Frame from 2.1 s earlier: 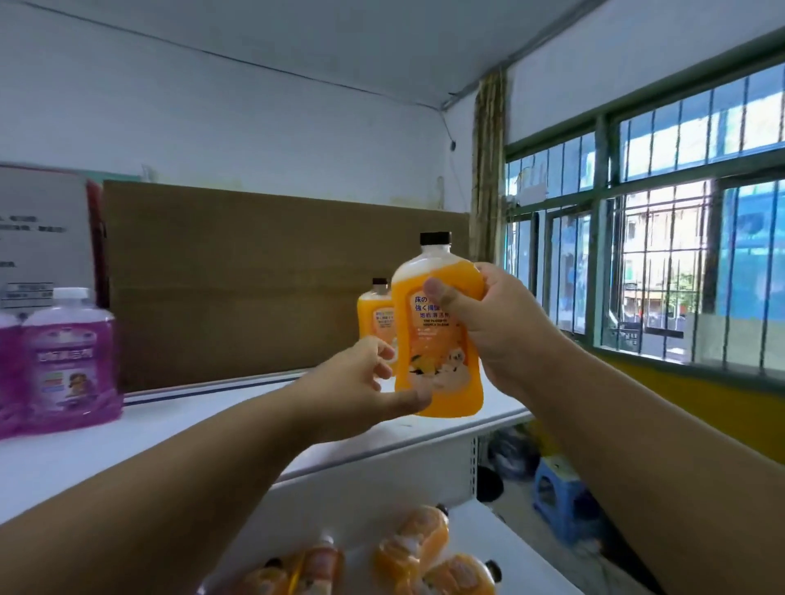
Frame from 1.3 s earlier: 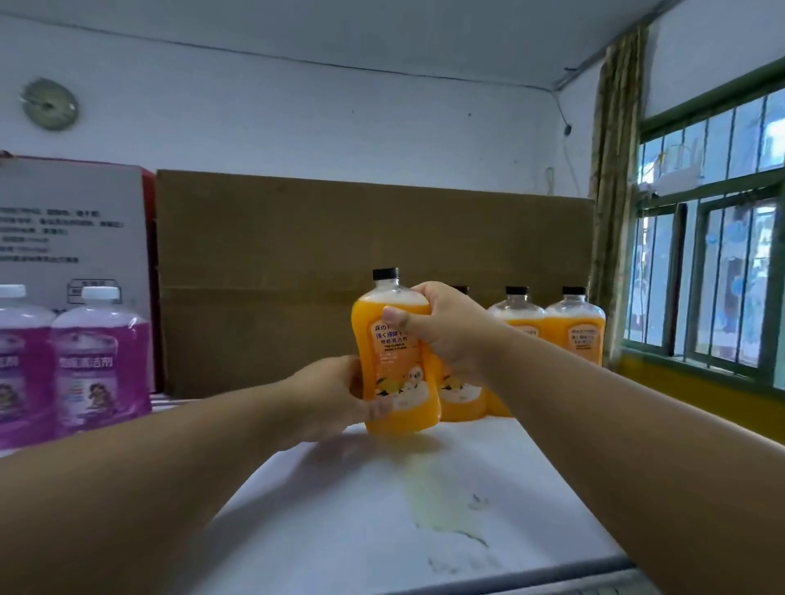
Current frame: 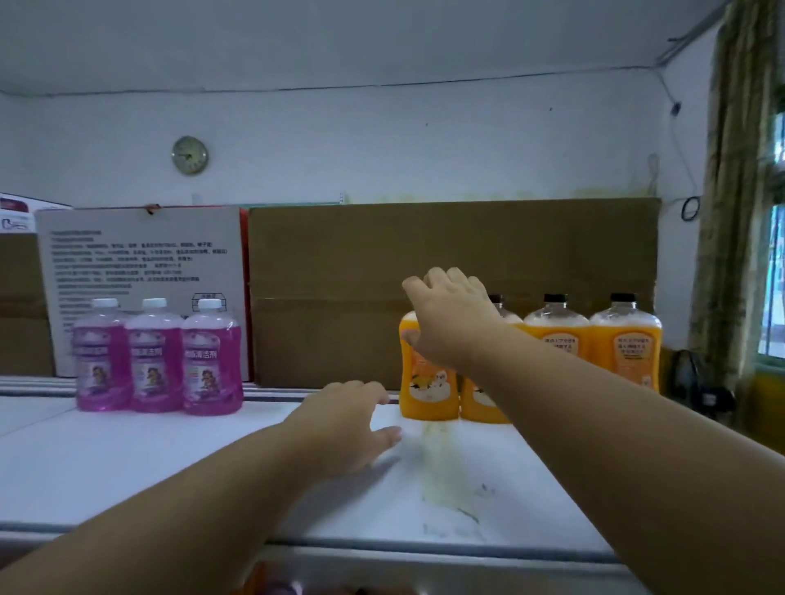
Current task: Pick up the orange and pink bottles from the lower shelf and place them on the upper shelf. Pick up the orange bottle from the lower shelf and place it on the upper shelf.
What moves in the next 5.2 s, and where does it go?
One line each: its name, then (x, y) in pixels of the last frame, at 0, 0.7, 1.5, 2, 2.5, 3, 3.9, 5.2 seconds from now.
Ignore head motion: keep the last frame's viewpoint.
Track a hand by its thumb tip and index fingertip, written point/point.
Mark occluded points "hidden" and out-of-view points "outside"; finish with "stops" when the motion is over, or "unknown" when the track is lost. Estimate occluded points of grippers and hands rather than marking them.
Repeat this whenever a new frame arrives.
orange bottle with black cap: outside outside outside outside outside outside (315, 406) (372, 359)
orange bottle with white cap: outside outside outside outside outside outside (465, 429) (430, 374)
left hand: (403, 428)/(389, 396) outside outside outside outside unknown
right hand: (401, 325)/(407, 286) outside outside outside outside outside (417, 469)/(516, 353) (408, 380)/(451, 336)

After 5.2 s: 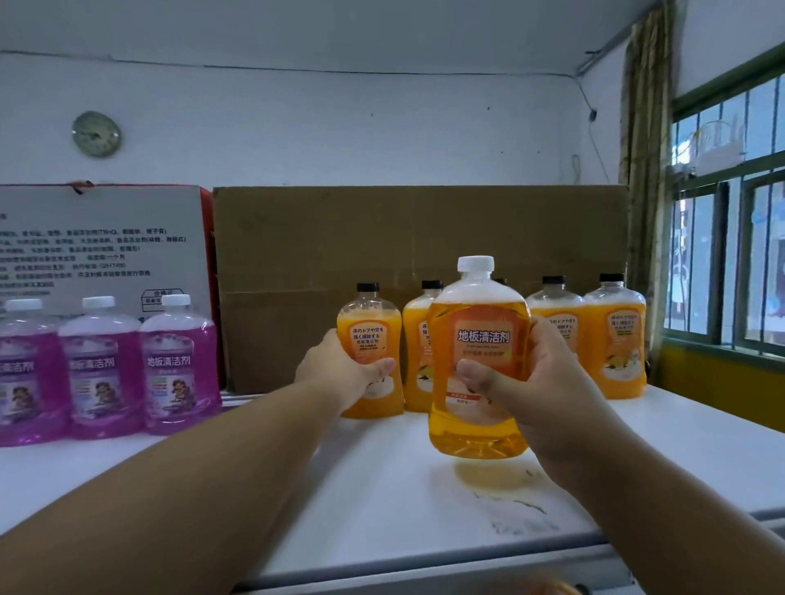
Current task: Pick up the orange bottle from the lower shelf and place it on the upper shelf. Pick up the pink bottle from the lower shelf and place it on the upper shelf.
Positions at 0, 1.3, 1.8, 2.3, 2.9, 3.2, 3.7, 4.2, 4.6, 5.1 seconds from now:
orange bottle with white cap: (478, 359) hidden outside outside outside outside outside stops

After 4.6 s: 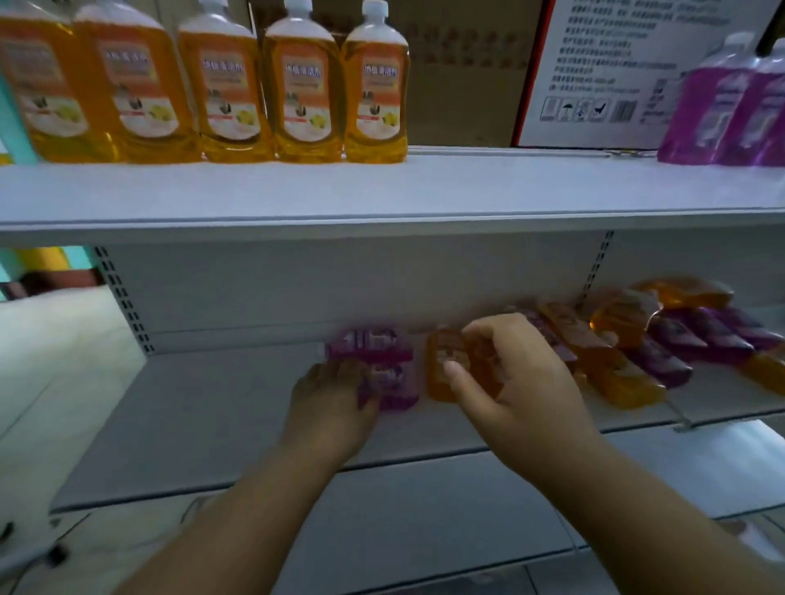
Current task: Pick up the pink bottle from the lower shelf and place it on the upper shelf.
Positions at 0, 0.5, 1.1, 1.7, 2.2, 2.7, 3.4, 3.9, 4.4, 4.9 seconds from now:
pink bottle with white cap: (383, 384) (367, 381) (338, 405) (298, 452) (490, 469) outside outside outside outside outside
pink bottle with white cap: (368, 345) (368, 345) (354, 342) (352, 367) (593, 414) outside outside outside (779, 125) outside
left hand: (376, 387)/(365, 377) (355, 372)/(365, 396) (304, 386)/(336, 375) (281, 421)/(311, 420) (494, 444)/(518, 454) outside outside outside outside outside
right hand: (447, 364)/(460, 341) (419, 351)/(426, 344) (371, 342)/(376, 324) (348, 399)/(363, 355) (671, 409)/(582, 392) outside outside outside outside outside

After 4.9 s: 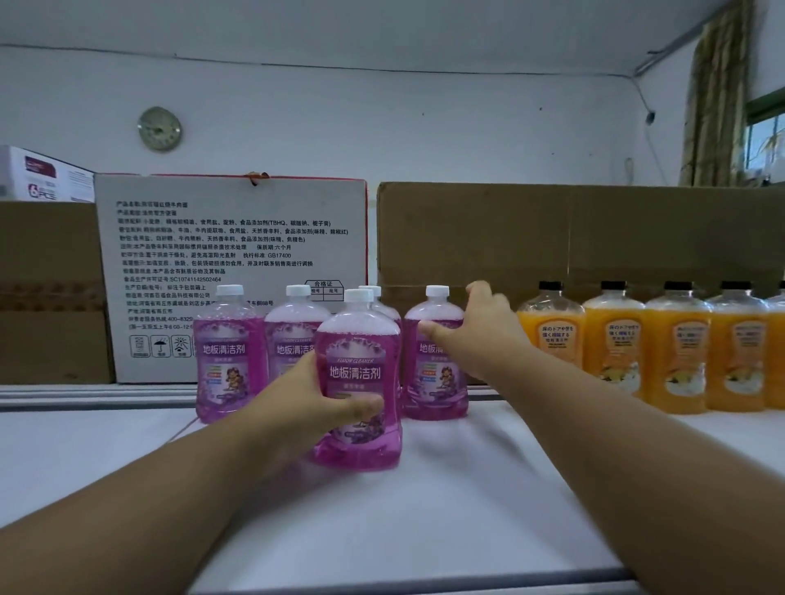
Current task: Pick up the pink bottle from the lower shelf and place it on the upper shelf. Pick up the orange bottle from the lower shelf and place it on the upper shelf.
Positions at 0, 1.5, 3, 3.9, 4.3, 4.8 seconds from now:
pink bottle with white cap: (358, 382) (218, 368) (216, 385) stops
pink bottle with white cap: (434, 356) (454, 357) (454, 357) hidden hidden hidden
left hand: (385, 405)/(365, 367) (180, 465)/(191, 429) outside outside outside unknown
right hand: (420, 323)/(464, 291) (184, 336)/(241, 304) outside outside outside outside

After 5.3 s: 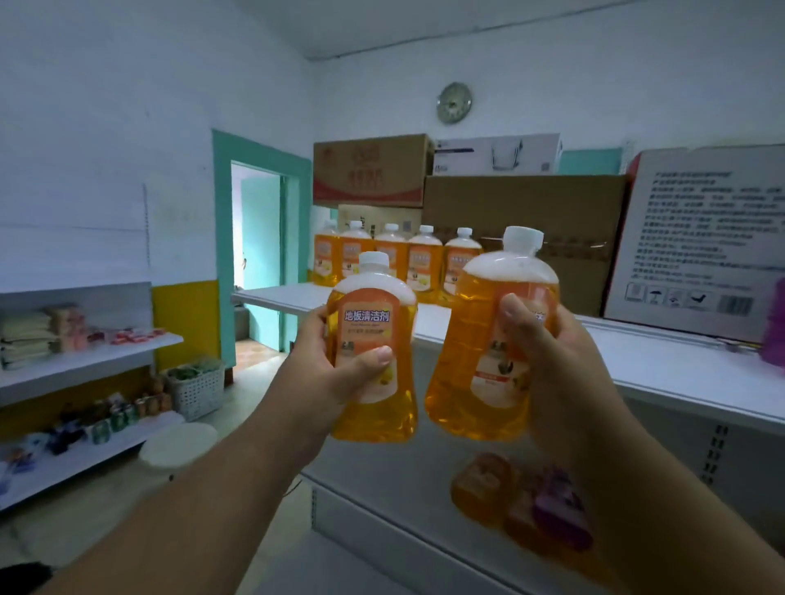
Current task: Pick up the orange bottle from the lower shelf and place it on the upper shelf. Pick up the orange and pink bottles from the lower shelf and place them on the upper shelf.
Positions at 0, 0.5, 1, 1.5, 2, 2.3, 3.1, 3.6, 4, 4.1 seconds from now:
orange bottle with white cap: (372, 350) (371, 259) (314, 259) (326, 258) (318, 253) stops
orange bottle with white cap: (493, 337) (442, 241) (357, 244) (344, 263) (343, 261) (355, 262) (346, 258) stops
left hand: (398, 348)/(354, 303) (382, 251)/(349, 221) (318, 260)/(303, 233) (323, 259)/(315, 240) (318, 251)/(308, 232) (325, 290)/(325, 286) (324, 291)/(324, 281) (335, 334)/(340, 328) (419, 471)/(418, 459) (441, 482)/(436, 470)
right hand: (501, 303)/(493, 289) (430, 209)/(445, 206) (330, 224)/(364, 220) (320, 243)/(353, 239) (319, 262)/(342, 242) (332, 262)/(360, 243) (333, 263)/(350, 246) (324, 290)/(349, 256) (406, 422)/(440, 388) (432, 432)/(467, 405)

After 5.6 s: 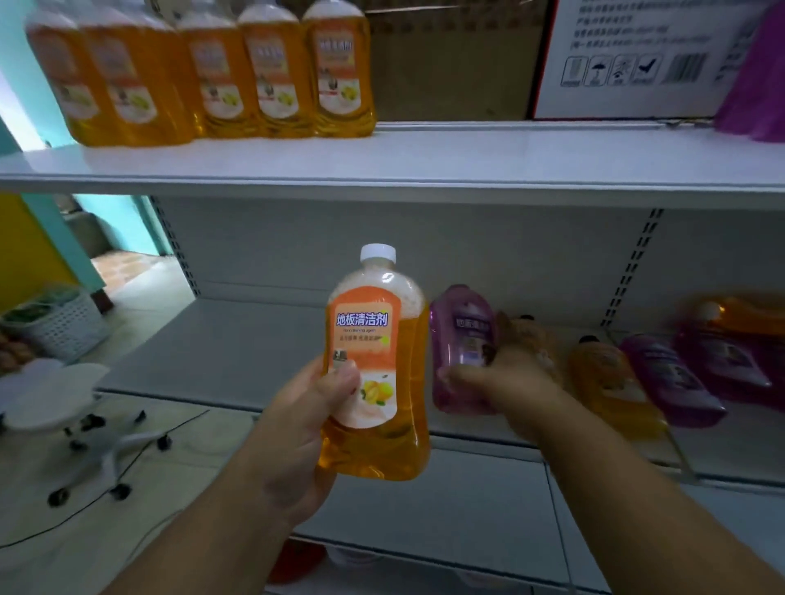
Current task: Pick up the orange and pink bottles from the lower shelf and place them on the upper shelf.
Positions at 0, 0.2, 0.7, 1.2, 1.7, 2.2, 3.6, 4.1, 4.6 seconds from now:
orange bottle with white cap: (375, 366) (259, 385) outside outside (164, 62) (147, 60) outside hidden hidden
pink bottle with white cap: (464, 350) (409, 364) (113, 226) outside outside (166, 10) outside outside outside
left hand: (370, 374)/(386, 361) (246, 417)/(322, 375) outside/(19, 174) (21, 51)/(33, 27) (207, 90)/(185, 63) (206, 92)/outside (573, 89)/(599, 26) outside outside
right hand: (434, 377)/(466, 331) (363, 400)/(402, 342) (6, 220)/(176, 208) outside outside (116, 10)/outside outside outside outside

